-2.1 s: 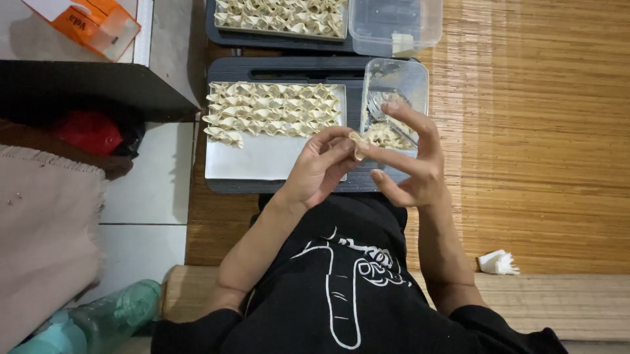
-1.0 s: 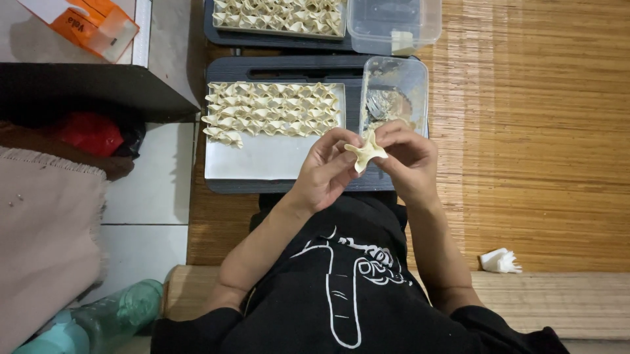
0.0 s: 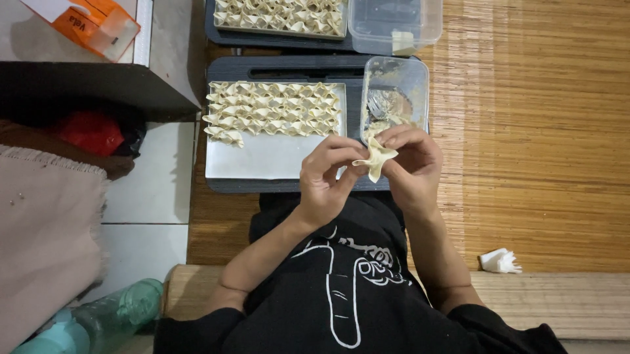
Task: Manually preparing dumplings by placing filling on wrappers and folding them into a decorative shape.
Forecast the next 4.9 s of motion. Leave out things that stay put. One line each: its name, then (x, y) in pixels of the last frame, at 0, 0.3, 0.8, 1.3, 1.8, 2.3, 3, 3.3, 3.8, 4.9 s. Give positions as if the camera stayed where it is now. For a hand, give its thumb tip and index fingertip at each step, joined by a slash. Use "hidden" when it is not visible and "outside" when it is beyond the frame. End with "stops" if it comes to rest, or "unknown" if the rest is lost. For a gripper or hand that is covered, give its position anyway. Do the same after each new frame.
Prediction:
four-pointed folded dumpling: (376, 159) (380, 160) (376, 167) (372, 164) (366, 156) (363, 141) (365, 155) (354, 146) (366, 153) (368, 149)
left hand: (368, 162)/(368, 152) (375, 170)/(370, 154) (371, 168)/(368, 156) (367, 164)/(363, 153) (361, 158)/(358, 150) (358, 156)/(356, 145) (362, 156)/(343, 143) (348, 149)/(327, 141) (361, 159)/(331, 125) (367, 152)/(351, 130)
right hand: (374, 160)/(389, 146) (383, 160)/(399, 145) (377, 169)/(397, 154) (374, 168)/(396, 149) (369, 161)/(399, 128) (369, 145)/(375, 138) (367, 154)/(368, 145) (354, 160)/(370, 147) (365, 153)/(369, 144) (367, 149)/(373, 140)

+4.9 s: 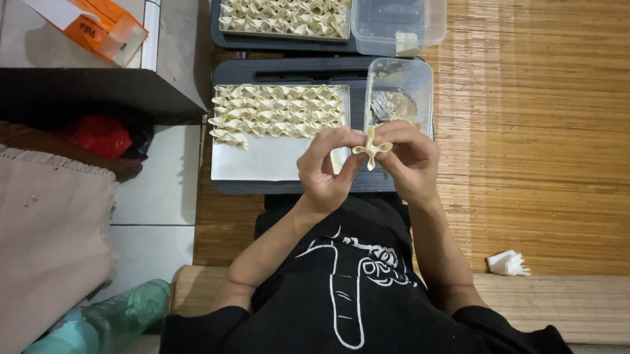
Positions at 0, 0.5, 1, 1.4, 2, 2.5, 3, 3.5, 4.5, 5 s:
four-pointed folded dumpling: (371, 149) (365, 141) (371, 147) (370, 143) (372, 144) (365, 140) (361, 142) (320, 154) (274, 140) (265, 138)
left hand: (371, 153)/(354, 131) (364, 143)/(340, 134) (367, 151)/(343, 124) (365, 146)/(341, 131) (369, 147)/(351, 127) (363, 141)/(345, 131) (348, 150)/(328, 126) (306, 158)/(280, 143) (250, 159)/(245, 155) (257, 161)/(242, 148)
right hand: (371, 150)/(376, 141) (361, 156)/(381, 144) (370, 149)/(377, 141) (376, 142)/(386, 129) (371, 146)/(377, 138) (369, 144)/(377, 132) (358, 145)/(365, 138) (314, 152)/(315, 144) (261, 145)/(262, 138) (258, 147)/(254, 133)

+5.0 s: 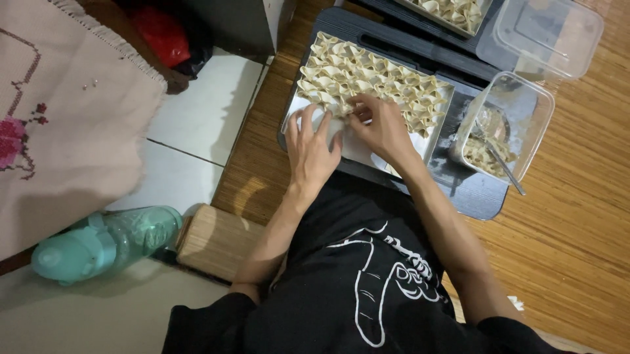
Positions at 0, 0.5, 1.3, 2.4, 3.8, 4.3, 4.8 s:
square dumpling wrapper: hidden hidden (401, 163) (404, 160) (457, 163) (460, 183) (450, 165)
metal fork: (497, 156) (497, 156) (497, 156) (497, 156) (497, 156) (497, 156) (512, 160)
left hand: (340, 133)/(330, 114) (339, 133)/(330, 110) (342, 135)/(342, 117) (352, 140)/(348, 121) (454, 174)/(461, 157) (456, 181)/(463, 163) (454, 165)/(461, 153)
right hand: (349, 120)/(347, 103) (344, 109)/(344, 103) (398, 160)/(399, 148) (400, 170)/(411, 146) (475, 165)/(486, 142) (481, 183)/(496, 159) (530, 199)/(542, 174)

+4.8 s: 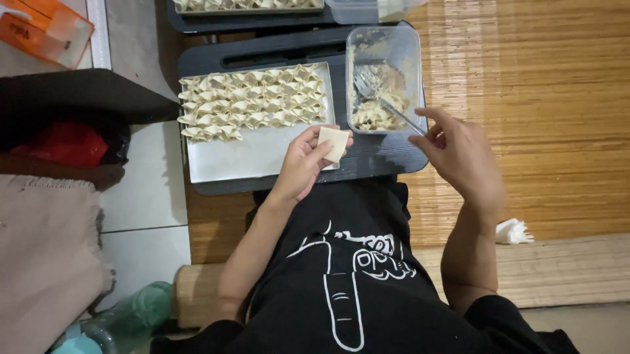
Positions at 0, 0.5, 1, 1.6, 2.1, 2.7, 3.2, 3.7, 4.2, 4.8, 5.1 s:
square dumpling wrapper: (333, 144) (338, 136) (336, 144) (336, 142) (337, 142) (333, 138) (339, 125) (334, 120) (332, 116) stops
metal fork: (393, 109) (392, 86) (406, 94) (410, 93) (419, 94) (447, 82) (418, 101) (435, 97) (445, 93) (433, 114) (453, 107)
left hand: (335, 143)/(339, 127) (338, 137)/(342, 118) (338, 143)/(342, 129) (338, 141)/(341, 123) (338, 142)/(341, 120) (327, 136)/(333, 114) (326, 127)/(333, 92) (322, 124)/(324, 88) (322, 119)/(325, 91) (326, 126)/(316, 108) (328, 127)/(315, 108)
right hand: (415, 142)/(415, 113) (391, 77)/(390, 69) (414, 82)/(409, 77) (421, 79)/(412, 80) (432, 79)/(423, 80) (478, 73)/(466, 68) (441, 93)/(432, 87) (463, 90)/(451, 87) (475, 88)/(463, 83) (457, 106)/(444, 107) (486, 104)/(474, 99)

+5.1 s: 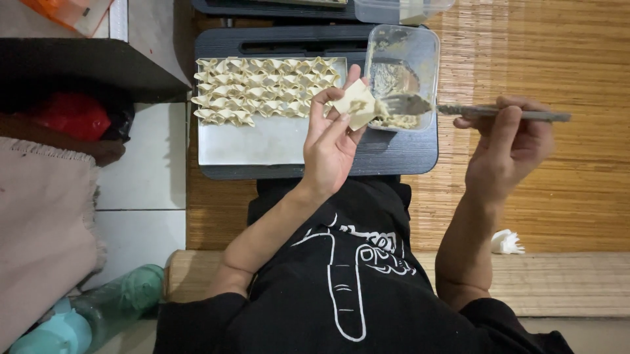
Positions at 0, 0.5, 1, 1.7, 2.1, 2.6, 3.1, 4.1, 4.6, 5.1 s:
square dumpling wrapper: (355, 104) (358, 106) (350, 97) (362, 99) (359, 96) (351, 91) (355, 93) (360, 99) (353, 96) (361, 104)
metal fork: (472, 111) (464, 108) (466, 107) (476, 101) (460, 102) (472, 104) (440, 102) (426, 105) (453, 108) (443, 92)
left hand: (352, 118)/(342, 97) (351, 118)/(344, 100) (347, 111)/(332, 97) (351, 107)/(355, 75) (347, 104)/(349, 74) (338, 101)/(338, 70) (340, 104)/(340, 70) (346, 113)/(345, 72) (340, 110)/(339, 73) (349, 118)/(353, 82)
right hand: (512, 107)/(499, 102) (498, 103)/(485, 99) (508, 105)/(496, 101) (518, 97)/(504, 93) (494, 95)/(477, 93) (509, 102)/(497, 95) (479, 111)/(471, 106) (460, 107)/(457, 101) (492, 106)/(489, 103) (483, 85)/(476, 82)

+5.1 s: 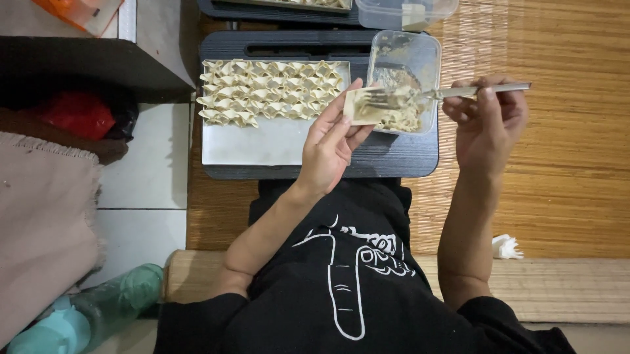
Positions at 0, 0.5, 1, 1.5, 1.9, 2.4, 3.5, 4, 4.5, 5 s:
square dumpling wrapper: (363, 106) (351, 96) (358, 101) (365, 108) (365, 116) (356, 125) (359, 133) (360, 135) (362, 140) (370, 140)
metal fork: (445, 93) (457, 87) (398, 90) stops
left hand: (352, 119)/(356, 84) (344, 122)/(336, 74) (356, 124)/(342, 92) (371, 131)/(349, 100) (368, 133)/(335, 86) (357, 132)/(323, 89) (361, 141)/(330, 94) (367, 143)/(331, 95) (371, 143)/(335, 97) (375, 142)/(336, 94)
right hand: (483, 89)/(476, 86) (488, 88)/(486, 85) (451, 111)/(457, 98) (384, 113)/(379, 109) (376, 108)/(381, 102) (362, 141)/(376, 129) (363, 137)/(378, 134) (364, 138)/(390, 121) (374, 141)/(401, 137) (375, 148)/(403, 145)

